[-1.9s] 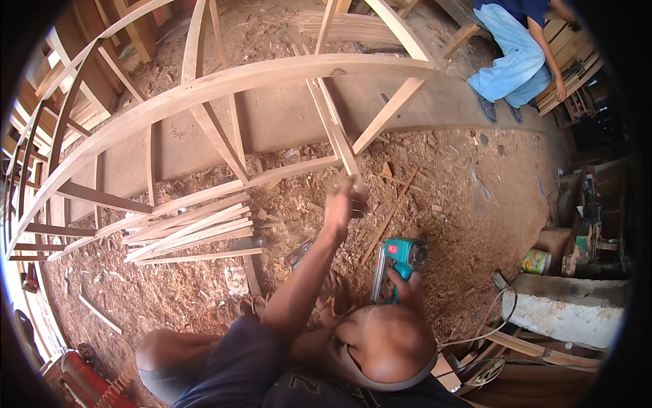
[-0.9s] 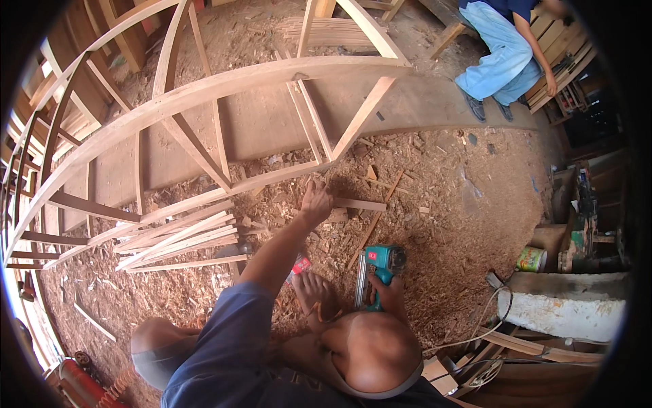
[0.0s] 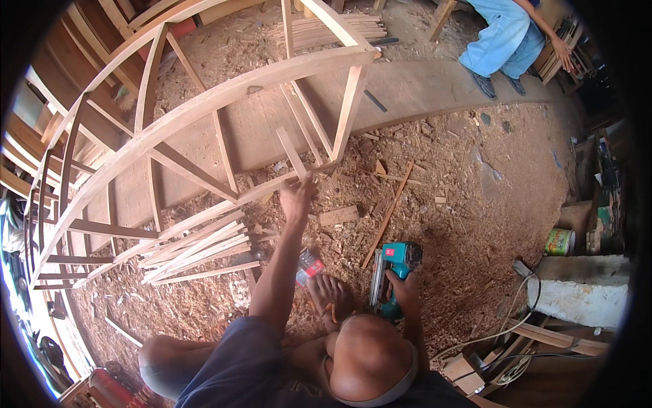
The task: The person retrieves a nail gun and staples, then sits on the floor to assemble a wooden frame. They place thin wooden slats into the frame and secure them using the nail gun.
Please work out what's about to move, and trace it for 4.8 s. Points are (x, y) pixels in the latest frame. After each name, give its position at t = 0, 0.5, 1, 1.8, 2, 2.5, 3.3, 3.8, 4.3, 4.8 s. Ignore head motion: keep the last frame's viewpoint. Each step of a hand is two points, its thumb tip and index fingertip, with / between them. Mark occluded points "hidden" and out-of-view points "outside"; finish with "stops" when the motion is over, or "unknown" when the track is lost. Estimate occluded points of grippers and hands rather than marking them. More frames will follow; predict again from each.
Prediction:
short wooden spacer block: (292, 153) (305, 143) (305, 145) stops
thin wooden slat: hidden hidden hidden hidden (194, 247) (268, 242) (303, 207) (273, 150) (281, 148) (283, 137)
thin wooden slat: hidden hidden hidden hidden (194, 251) (258, 234) (313, 195) (272, 132) (281, 126) (266, 128)
left hand: (309, 173)/(299, 180) (320, 160)/(303, 156) (317, 168)/(302, 157) (213, 225)/(217, 228) (211, 228)/(218, 233) (333, 267)/(323, 264) (358, 276)/(361, 270) (283, 170)/(286, 175) (289, 162)/(291, 165) (273, 147)/(275, 152)
right hand: (389, 272)/(390, 283) (391, 271)/(392, 283) (391, 271)/(393, 279) (394, 267)/(395, 272) stops

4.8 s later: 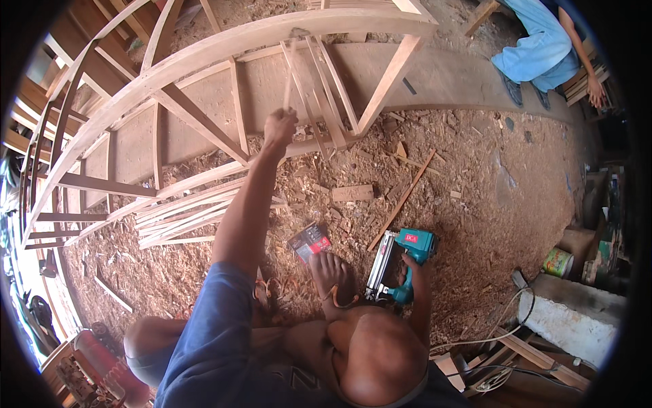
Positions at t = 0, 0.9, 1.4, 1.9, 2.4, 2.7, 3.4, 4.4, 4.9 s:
teal nail gun: (405, 258) (406, 258) (406, 258) (406, 257) (406, 257) (406, 258) (416, 219) (353, 141) (352, 137)
thin wooden slat: (305, 102) (304, 89) (308, 83) stops
thin wooden slat: (288, 90) (259, 95) stops
left hand: (293, 111)/(294, 116) (316, 112)/(313, 116) (317, 103)/(314, 107) (316, 102)/(313, 105) (317, 100)/(313, 104) (317, 101)/(313, 105) (321, 101)/(320, 106) stops
right hand: (405, 256)/(405, 260) (404, 256)/(404, 260) (405, 257)/(405, 261) (405, 256)/(405, 261) (404, 257)/(405, 261) (404, 257)/(405, 261) (402, 224)/(405, 235) (341, 146)/(350, 156) (339, 144)/(349, 153)

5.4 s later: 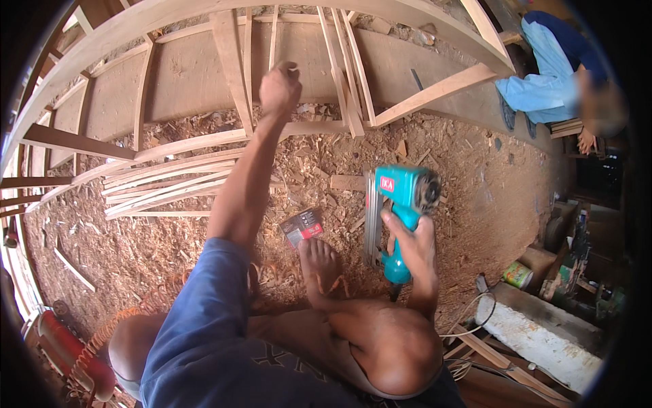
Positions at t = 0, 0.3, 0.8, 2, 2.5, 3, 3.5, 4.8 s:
teal nail gun: (402, 211) (389, 240) (389, 235) (398, 229) stops
short wooden spacer block: (348, 103) (348, 103) (348, 103) (345, 101) (368, 101) (331, 99) (331, 98) (331, 91)
thin wooden slat: (273, 59) (273, 64) (313, 74) (302, 56) (304, 62) (308, 73) (315, 73) (314, 70)
left hand: (295, 71)/(293, 68) (274, 84)/(269, 78) (327, 90)/(322, 99) (310, 84)/(300, 84) (310, 83)/(303, 86) (319, 85)/(314, 90) (323, 84)/(314, 85) (320, 81)/(309, 82)
right hand: (387, 215)/(388, 226) (376, 245)/(380, 252) (376, 237)/(379, 250) (355, 132)/(345, 137) (379, 151)/(369, 151) (337, 127)/(330, 129) (336, 126)/(329, 130) (362, 146)/(354, 150)

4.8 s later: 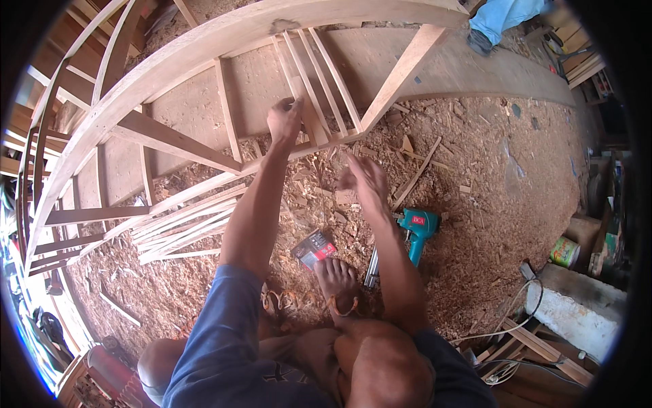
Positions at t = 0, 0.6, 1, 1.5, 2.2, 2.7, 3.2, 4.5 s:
teal nail gun: (414, 235) (409, 240) (411, 229) (343, 159) (333, 151) (329, 152) (326, 152) (414, 259)
thin wooden slat: (292, 89) (292, 86) (293, 89) (292, 89) (289, 84) (289, 83) (288, 82) (307, 84)
left hand: (300, 98)/(293, 101) (299, 97)/(292, 100) (303, 98)/(298, 103) (307, 96)/(301, 101) (308, 96)/(303, 101) (308, 96)/(303, 101) (308, 96)/(303, 101) (319, 143)/(325, 153)
right hand: (351, 157)/(347, 162) (406, 256)/(414, 253) (403, 244)/(407, 237) (340, 173)/(348, 177) (331, 162)/(342, 171) (327, 163)/(339, 175) (324, 165)/(338, 177) (405, 262)/(403, 270)

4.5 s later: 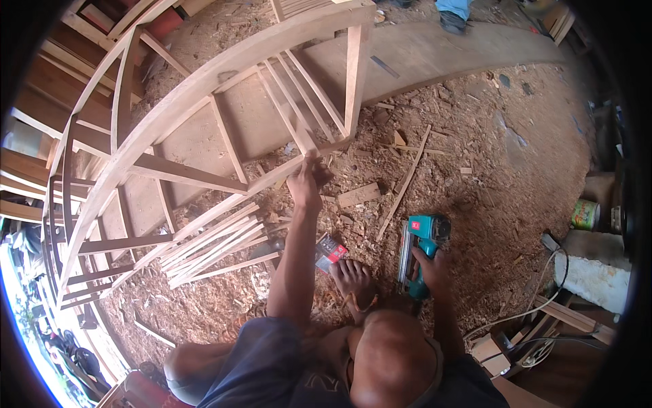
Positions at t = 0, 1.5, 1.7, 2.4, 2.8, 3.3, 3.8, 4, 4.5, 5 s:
short wooden spacer block: (298, 131) (281, 128) (280, 125) (283, 123) (282, 122) (283, 128) stops
thin wooden slat: (230, 268) (230, 268) (230, 268) (230, 268) (230, 268) (230, 268) (230, 268) (230, 268) (222, 269) (219, 277)
left hand: (310, 151)/(320, 158) (292, 156)/(298, 160) (288, 154)/(295, 155) (292, 137)/(291, 138) (292, 138)/(291, 139) (263, 159)/(262, 151) (245, 232)/(240, 226) (246, 237)/(242, 227) (263, 258)/(254, 250) (258, 255)/(261, 248)
right hand: (415, 250)/(415, 258) (417, 246)/(419, 252) (416, 243)/(418, 249) (415, 243)/(417, 248) (416, 243)/(417, 247) (417, 242)/(418, 244) stops

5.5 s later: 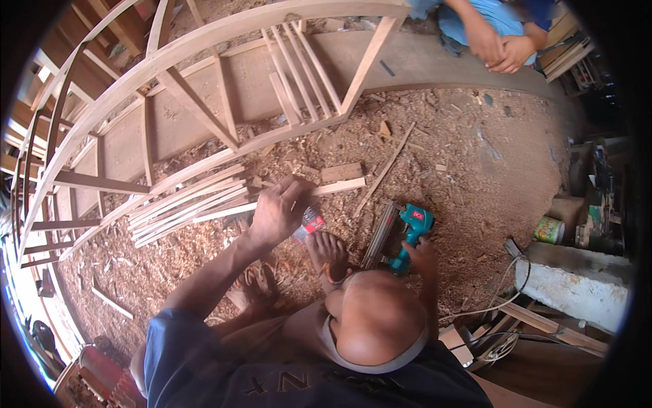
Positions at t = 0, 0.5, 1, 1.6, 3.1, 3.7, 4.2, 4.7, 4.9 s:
teal nail gun: (405, 233) (403, 226) (403, 226) (403, 226) (403, 226) (403, 226) (405, 226) (337, 139) (311, 124)
thin wooden slat: (280, 201) (332, 201) (368, 167) (292, 151) (271, 83) (271, 84) (269, 83) (264, 83) (257, 78)
left hand: (312, 198)/(312, 189) (365, 204)/(359, 190) (341, 169)/(346, 168) (290, 135)/(295, 119) (277, 92)/(269, 92) (278, 92)/(270, 94) (278, 92)/(272, 93) stops
right hand: (405, 241)/(418, 239) (425, 198)/(425, 192) (475, 218)/(475, 214) (376, 239)/(384, 220) (336, 189)/(332, 193) (425, 243)/(428, 242) (407, 228)/(406, 228) (335, 152)/(345, 163) (314, 137)/(328, 148)

